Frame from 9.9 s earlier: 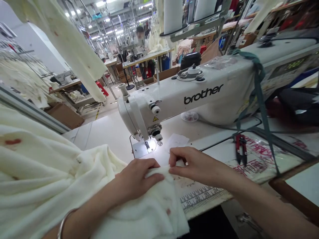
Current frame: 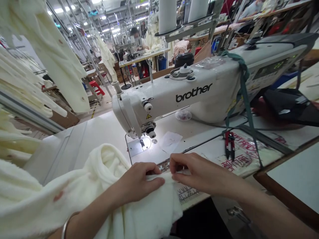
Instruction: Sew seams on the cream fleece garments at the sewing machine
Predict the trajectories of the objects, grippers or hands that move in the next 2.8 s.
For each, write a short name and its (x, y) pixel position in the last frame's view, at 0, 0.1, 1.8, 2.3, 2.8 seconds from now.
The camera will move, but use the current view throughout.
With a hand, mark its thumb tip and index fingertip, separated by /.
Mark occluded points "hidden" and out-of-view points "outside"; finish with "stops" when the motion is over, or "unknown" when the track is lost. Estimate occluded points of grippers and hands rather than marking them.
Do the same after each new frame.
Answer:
cream fleece garment: (85, 189) (85, 189) hidden (73, 185) (72, 186)
right hand: (177, 174)/(175, 174) (175, 179)/(168, 170) unknown

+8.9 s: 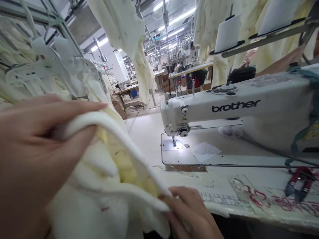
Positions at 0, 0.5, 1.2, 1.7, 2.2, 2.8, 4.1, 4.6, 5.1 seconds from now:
cream fleece garment: hidden (129, 161) (133, 145) (130, 153) (135, 146) (135, 147) (130, 146) (127, 148) (126, 147)

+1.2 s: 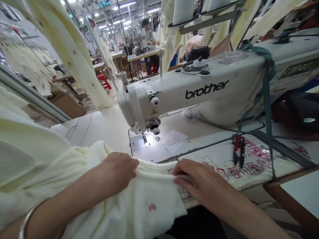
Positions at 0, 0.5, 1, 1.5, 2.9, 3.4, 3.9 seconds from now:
cream fleece garment: (82, 169) (80, 184) (85, 171) (85, 174) (81, 165) (78, 169) (75, 169)
left hand: (132, 170)/(129, 176) (151, 172)/(151, 168) (156, 169)/(153, 164) (156, 167)/(152, 171) unknown
right hand: (179, 175)/(178, 178) (166, 164)/(167, 166) (164, 165)/(167, 164) (164, 166)/(164, 166) (151, 139)/(154, 140) (152, 139)/(150, 138) (155, 138)/(154, 139)

